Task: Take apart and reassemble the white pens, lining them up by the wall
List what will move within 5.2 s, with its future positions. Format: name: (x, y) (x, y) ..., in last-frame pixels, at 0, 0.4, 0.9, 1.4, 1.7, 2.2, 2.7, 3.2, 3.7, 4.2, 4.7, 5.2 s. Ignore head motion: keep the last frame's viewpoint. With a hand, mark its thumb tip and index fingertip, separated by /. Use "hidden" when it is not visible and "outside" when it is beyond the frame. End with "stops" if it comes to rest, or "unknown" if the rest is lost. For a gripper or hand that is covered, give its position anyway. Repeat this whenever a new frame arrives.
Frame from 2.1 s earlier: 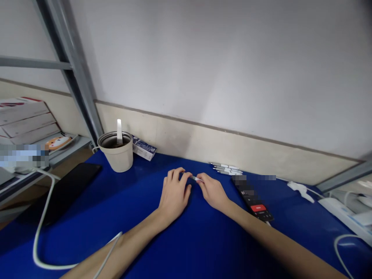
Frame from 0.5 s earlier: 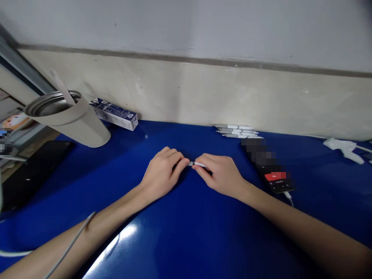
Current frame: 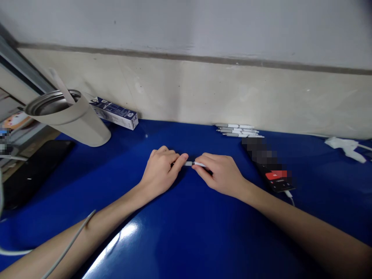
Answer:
white pen with grey grip: (196, 164) (203, 160) (210, 155) (205, 159) (200, 162) (207, 156) (204, 159) (206, 158) (208, 156) (207, 157) (201, 157) (199, 159)
grey pen grip section: (188, 164) (185, 158) (169, 143) (182, 152) (185, 155) (181, 155) (183, 155) (180, 155) (178, 148) (180, 149) (185, 154) (188, 157)
left hand: (187, 155)/(179, 170) (183, 152)/(179, 165) (165, 141)/(167, 141) (184, 156)/(183, 155) (188, 161)/(188, 162) (178, 151)/(181, 154) (181, 153)/(184, 155) (181, 157)/(180, 151) (172, 148)/(179, 146) (174, 149)/(181, 146) (181, 154)/(186, 153) (185, 156)/(190, 156)
right hand: (196, 166)/(198, 169) (199, 163)/(197, 164) (205, 154)/(201, 156) (201, 158)/(198, 160) (198, 163)/(194, 162) (203, 156)/(198, 157) (201, 159)/(196, 160) (201, 158)/(197, 159) (203, 156)/(198, 157) (202, 157)/(198, 157) (202, 162)/(193, 154) (199, 160)/(197, 159)

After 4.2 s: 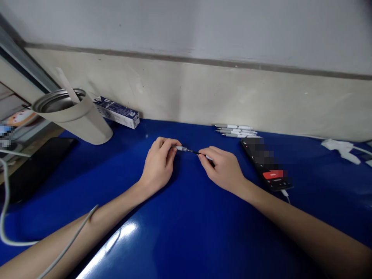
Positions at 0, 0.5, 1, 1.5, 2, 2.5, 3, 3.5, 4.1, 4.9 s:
white pen with grey grip: (206, 156) (200, 156) (199, 157) (196, 160) (196, 160) (196, 159) (196, 159) (196, 159) (198, 158) (212, 142)
grey pen grip section: (180, 148) (185, 152) (188, 156) (189, 160) (185, 159) (185, 157) (188, 158) (187, 158) (189, 157) (211, 135)
left hand: (174, 147)/(181, 145) (181, 152)/(186, 151) (185, 155)/(189, 155) (186, 156)/(182, 168) (189, 162)/(192, 159) (189, 159)/(188, 156) (187, 155)/(185, 158) (186, 158)/(187, 160) (190, 161)/(185, 154) (188, 157)/(186, 154)
right hand: (201, 156)/(197, 156) (201, 160)/(192, 153) (199, 159)/(197, 158) (198, 162)/(194, 162) (198, 161)/(194, 161) (199, 161)/(195, 161) (199, 161)/(195, 162) (199, 161)/(194, 162) (201, 159)/(195, 160) (211, 144)/(207, 151)

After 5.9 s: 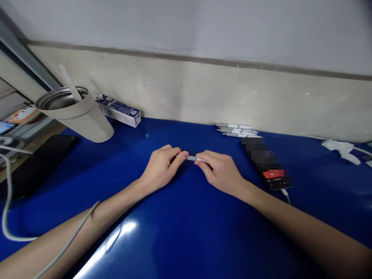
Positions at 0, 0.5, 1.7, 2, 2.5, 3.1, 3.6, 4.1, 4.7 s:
white pen with grey grip: (198, 159) (203, 156) (237, 131) (238, 135) (236, 135) stops
white pen with grey grip: hidden hidden hidden hidden (235, 128) (200, 162) (197, 166) stops
grey pen grip section: (191, 158) (194, 156) (228, 132) (228, 135) stops
grey pen grip section: hidden hidden hidden hidden (224, 129) (207, 148) (192, 165) (193, 167) (190, 163)
left hand: (187, 153)/(177, 167) (189, 154)/(185, 158) (192, 159)/(190, 163) (193, 162)/(190, 164) (193, 163)/(190, 164) (195, 166)/(190, 167) (190, 160)/(182, 171) (193, 163)/(188, 171) (193, 164)/(194, 164)
right hand: (198, 161)/(195, 164) (204, 158)/(203, 164) (238, 132)/(235, 134) (236, 135)/(233, 137) (231, 130)/(226, 128) (196, 166)/(198, 171) stops

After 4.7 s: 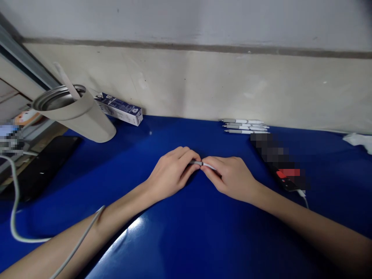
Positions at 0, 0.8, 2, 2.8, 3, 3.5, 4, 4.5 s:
white pen with grey grip: (203, 164) (207, 165) (217, 159) (215, 159) (214, 162) (209, 163) (225, 146) (226, 146)
grey pen grip section: (196, 163) (193, 163) (182, 149) (180, 149) (182, 158) (184, 165) (179, 154) (181, 156)
left hand: (199, 164)/(200, 164) (197, 161)/(192, 164) (178, 153)/(186, 152) (184, 149)/(186, 148) (191, 154)/(191, 157) (195, 159)/(191, 165) (188, 151)/(188, 152) (184, 154)/(187, 155)
right hand: (205, 167)/(207, 171) (204, 168)/(207, 172) (212, 157)/(208, 159) (211, 159)/(207, 160) (210, 161)/(206, 163) (206, 166)/(204, 166) (221, 144)/(218, 143) (220, 144)/(222, 151)

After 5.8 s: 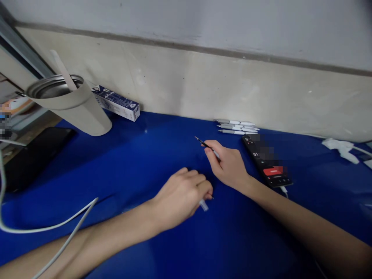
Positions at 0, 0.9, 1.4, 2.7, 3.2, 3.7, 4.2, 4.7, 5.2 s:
white pen with grey grip: (214, 152) (208, 156) (207, 156) (209, 156) (208, 156) (205, 157) (202, 155) (200, 157) (198, 159)
grey pen grip section: (203, 205) (179, 150) (178, 149) (180, 148) (182, 150) (186, 152) (189, 152) (193, 156) (193, 159)
left hand: (207, 193)/(206, 195) (179, 149)/(180, 151) (180, 148)/(181, 151) (177, 148)/(182, 151) (179, 151)/(185, 150) (187, 155)/(189, 149) (189, 154)/(189, 152) (191, 157)/(190, 158) (192, 158)/(189, 160)
right hand: (207, 150)/(203, 148) (205, 155)/(204, 158) (204, 156)/(203, 158) (205, 155)/(202, 157) (203, 156)/(201, 158) (203, 157)/(200, 158) (202, 158)/(196, 153) (200, 160)/(196, 157) (197, 162)/(194, 160)

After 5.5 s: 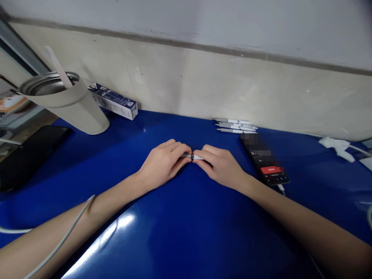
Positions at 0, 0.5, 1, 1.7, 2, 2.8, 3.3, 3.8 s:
left hand: (191, 158)/(190, 156) (187, 151)/(180, 158) (188, 152)/(190, 153) (187, 153)/(186, 153) (189, 152)/(187, 145) (188, 150)/(185, 145) (186, 149)/(180, 158) (188, 155)/(189, 155)

